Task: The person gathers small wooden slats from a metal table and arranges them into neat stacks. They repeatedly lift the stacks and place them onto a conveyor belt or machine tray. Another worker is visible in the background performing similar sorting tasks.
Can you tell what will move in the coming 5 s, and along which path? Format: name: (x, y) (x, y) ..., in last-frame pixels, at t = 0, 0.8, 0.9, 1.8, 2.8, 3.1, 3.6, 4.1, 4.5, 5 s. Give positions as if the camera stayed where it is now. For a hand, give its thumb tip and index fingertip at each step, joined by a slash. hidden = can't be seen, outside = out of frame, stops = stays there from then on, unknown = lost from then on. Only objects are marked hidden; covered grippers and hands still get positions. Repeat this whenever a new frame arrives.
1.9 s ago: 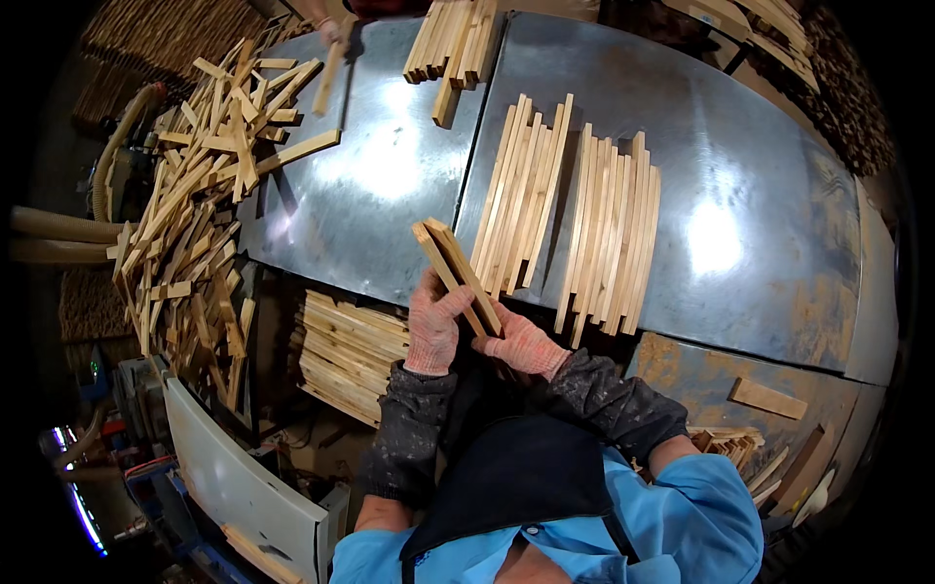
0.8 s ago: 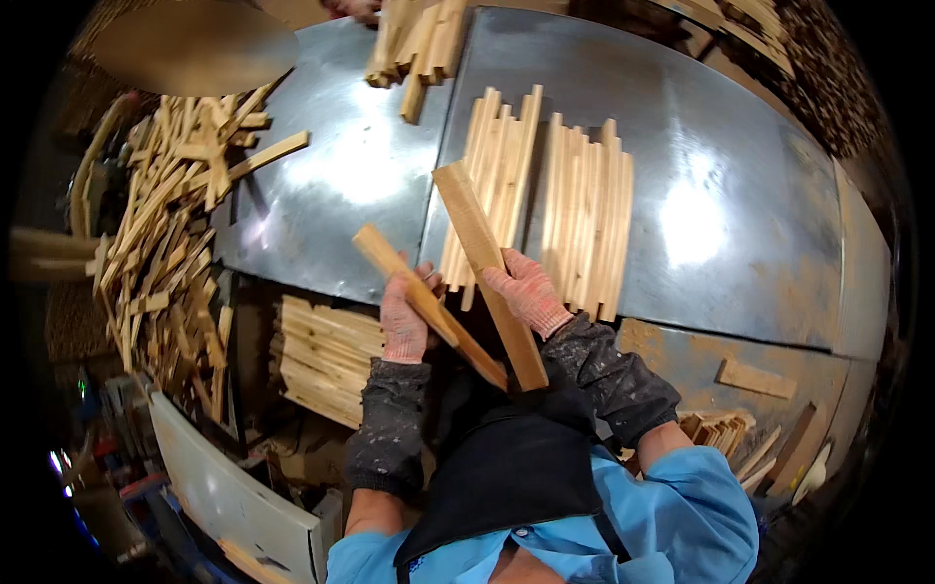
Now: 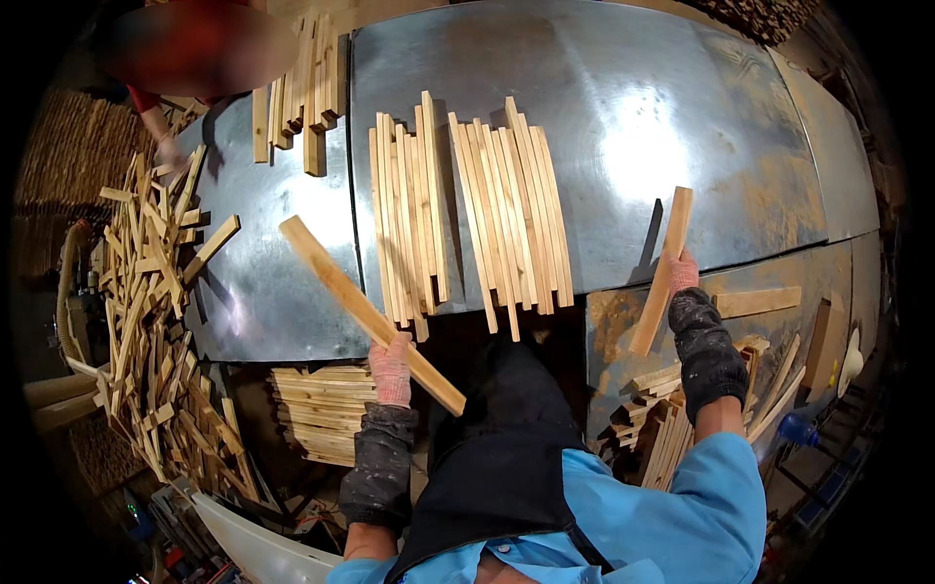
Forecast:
long wooden slat: (368, 317) (433, 319) (417, 318) (384, 235) hidden hidden hidden hidden hidden hidden
wide bundle of wooden slats: (476, 216) (476, 216) (476, 216) (470, 210) (446, 218) (406, 264) (358, 519) outside outside outside
left hand: (405, 335)/(398, 328) (449, 321)/(420, 305) (431, 320)/(408, 306) (388, 241)/(370, 230) (424, 260)/(408, 250) (395, 313)/(373, 294) (368, 501)/(329, 479) outside outside outside
right hand: (668, 249)/(669, 247) (659, 263)/(674, 250) (644, 259)/(660, 243) (570, 206)/(589, 203) (545, 213)/(564, 214) (526, 237)/(538, 227) (421, 374)/(424, 340) (350, 485)/(338, 439) (348, 558)/(333, 513) outside/(321, 556)

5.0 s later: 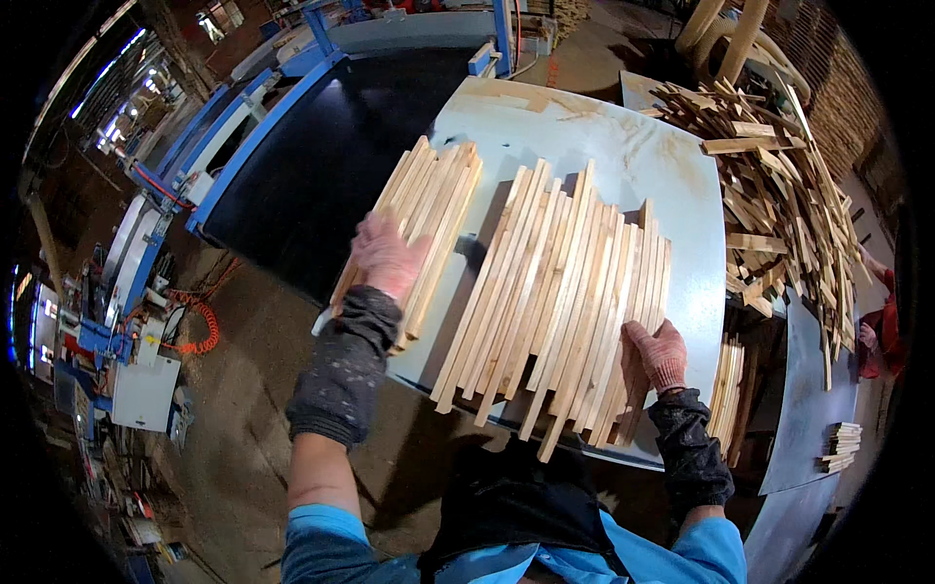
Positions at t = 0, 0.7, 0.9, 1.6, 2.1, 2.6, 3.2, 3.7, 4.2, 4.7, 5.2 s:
wide bundle of wooden slats: (558, 299) (410, 245) (360, 227) (291, 203) (291, 198) (286, 199) (294, 200) (288, 206) (274, 190) stops
small stack of wooden slats: (412, 234) (353, 219) (318, 209) (257, 184) (256, 178) (261, 184) (262, 178) (254, 182) (244, 169) (242, 175) (225, 170)
knotted wooden slat: hidden hidden hidden hidden hidden hidden hidden (275, 177) (275, 152) (225, 174) (253, 194)
left hand: (426, 243)/(388, 208) (318, 211)/(310, 194) (290, 204)/(277, 187) (264, 206)/(255, 194) (265, 209)/(265, 191) (262, 205)/(260, 188) (264, 209)/(259, 187) (264, 211)/(256, 192) (255, 199)/(252, 201) (215, 188)/(227, 192) (238, 212)/(249, 221)
right hand: (632, 327)/(648, 326) (466, 262)/(496, 267) (398, 242)/(427, 242) (303, 217)/(334, 211) (316, 202)/(337, 188) (307, 133)/(317, 117) (312, 117)/(326, 109) (308, 125)/(320, 121) (278, 104)/(303, 84) (323, 205)/(342, 213) (266, 235)/(281, 229)

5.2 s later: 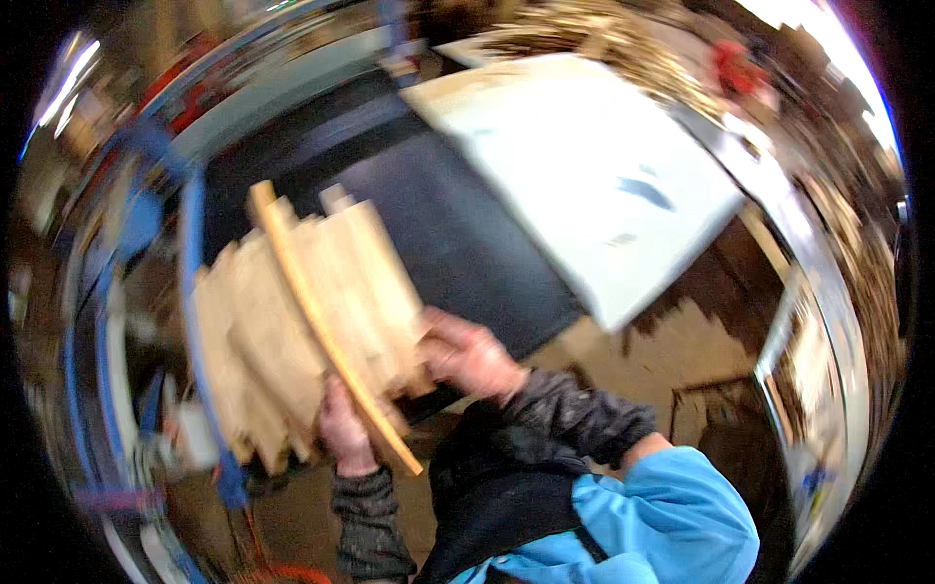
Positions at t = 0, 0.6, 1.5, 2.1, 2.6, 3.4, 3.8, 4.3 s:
knotted wooden slat: (321, 336) (680, 279) (727, 267) (720, 229) (677, 207) (654, 211) (661, 201) hidden
left hand: (327, 379)/(352, 372) (672, 354)/(669, 329) (739, 288)/(729, 285) (727, 245)/(724, 253) (688, 214)/(682, 221) (670, 216)/(663, 217) (678, 212)/(673, 215) (702, 197)/(701, 202)
right hand: (420, 345)/(413, 330) (651, 394)/(642, 386) (736, 337)/(736, 333) (746, 268)/(744, 265) (751, 278)/(747, 279) (750, 255)/(747, 263) (749, 262)/(745, 263) (745, 237)/(743, 243)

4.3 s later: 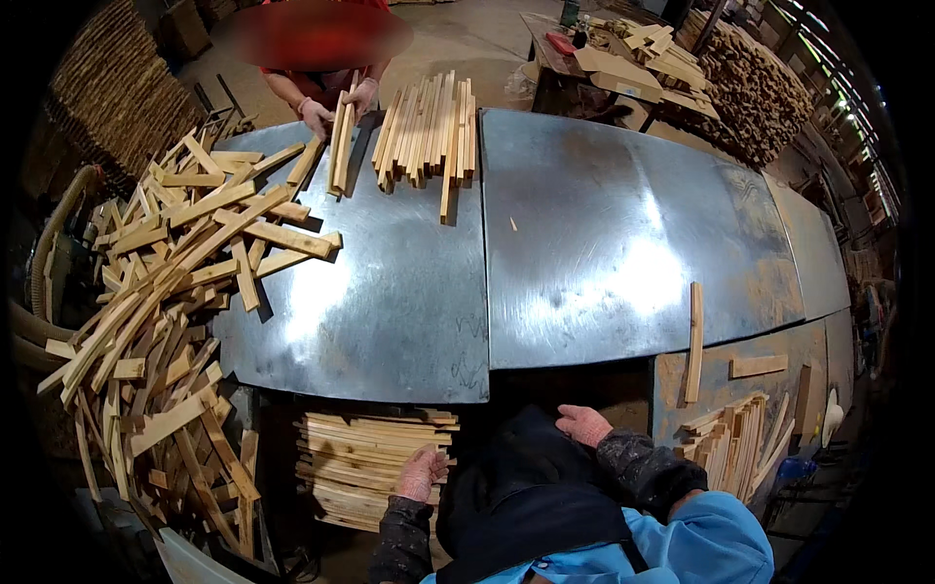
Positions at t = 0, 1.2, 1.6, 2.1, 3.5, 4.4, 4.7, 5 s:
narrow bundle of wooden slats: (435, 131) (436, 127) (449, 134) (491, 163) (560, 260) (554, 269) stops
broad wooden slat: hidden hidden hidden hidden (534, 271) (540, 288) (563, 318) (577, 349)
left hand: (432, 448)/(438, 455) (413, 190)/(389, 185) (436, 196)/(406, 180) (487, 241)/(466, 225) (531, 360)/(498, 327) (503, 366)/(490, 334) (505, 362)/(495, 332) (523, 359)/(509, 333)
right hand: (558, 424)/(560, 410) (476, 182)/(479, 174) (477, 171)/(491, 165) (528, 228)/(534, 218) (543, 364)/(550, 338) (531, 377)/(539, 351) (560, 413)/(566, 407) (589, 456)/(587, 436)

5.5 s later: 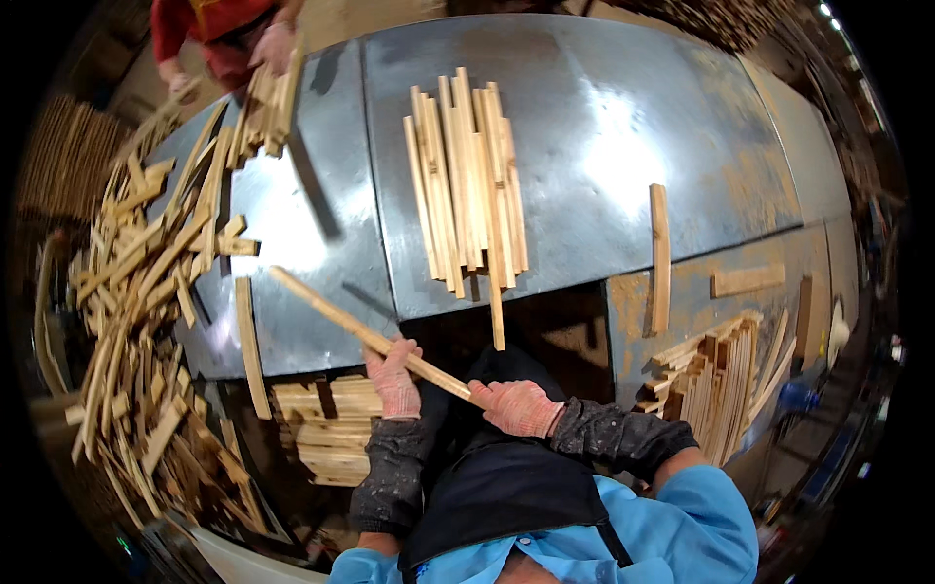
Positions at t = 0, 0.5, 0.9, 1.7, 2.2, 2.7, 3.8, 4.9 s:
narrow bundle of wooden slats: (467, 187) (467, 187) (467, 187) (467, 187) (467, 188) (463, 204) outside outside
broad wooden slat: (377, 340) (373, 458) (350, 396) hidden hidden hidden hidden hidden
left hand: (405, 343)/(379, 331) (374, 449)/(376, 452) (349, 394)/(350, 396) (345, 355)/(339, 348) (435, 206)/(402, 199) (450, 238)/(415, 224) outside outside
right hand: (489, 412)/(478, 385) (511, 402)/(495, 373) (524, 409)/(514, 381) (537, 289)/(543, 277) (498, 191)/(516, 191) (490, 225)/(503, 217) outside outside

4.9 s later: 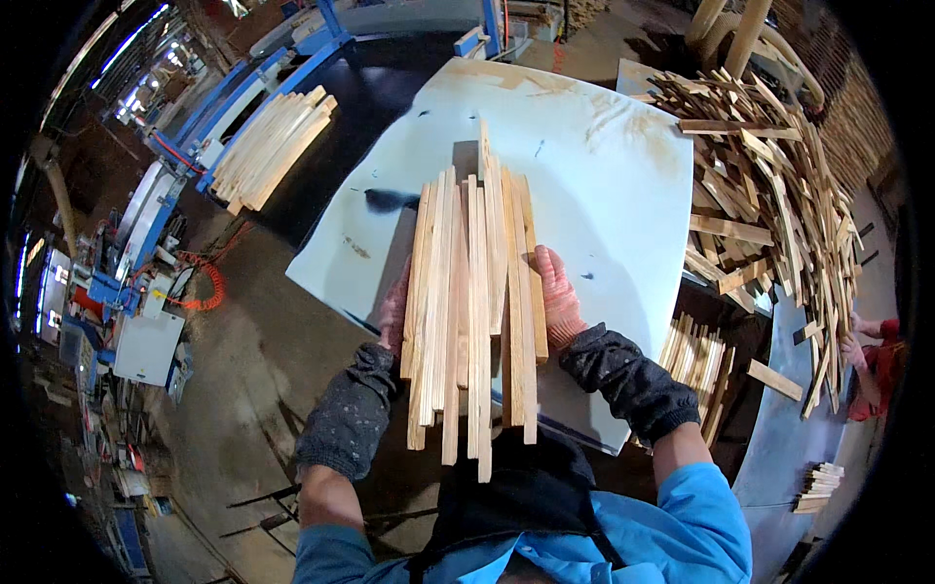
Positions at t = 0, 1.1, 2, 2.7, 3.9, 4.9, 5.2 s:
narrow bundle of wooden slats: (470, 299) (431, 237) (435, 237) (383, 226) (374, 242) (371, 233) (371, 233)
yellowish wooden slat: hidden (492, 244) (526, 227) (513, 233) stops
reddish-stained wooden slat: hidden hidden hidden (403, 215) (372, 225) (385, 195) (559, 229)
brown wooden slat: hidden hidden hidden (454, 220) (467, 234) stops
short tan wooden slat: hidden hidden (388, 199) (353, 200) stops
left hand: (429, 288)/(421, 258) (420, 245)/(414, 206) (385, 232)/(395, 217) (375, 335)/(365, 281) (322, 275)/(350, 276) (330, 275)/(357, 262) (474, 345)/(487, 284)
right hand: (524, 285)/(535, 246) (476, 260)/(500, 248) (521, 287)/(542, 248) (436, 347)/(445, 302) (465, 315)/(466, 284) (469, 286)/(480, 276) (497, 320)/(529, 309)

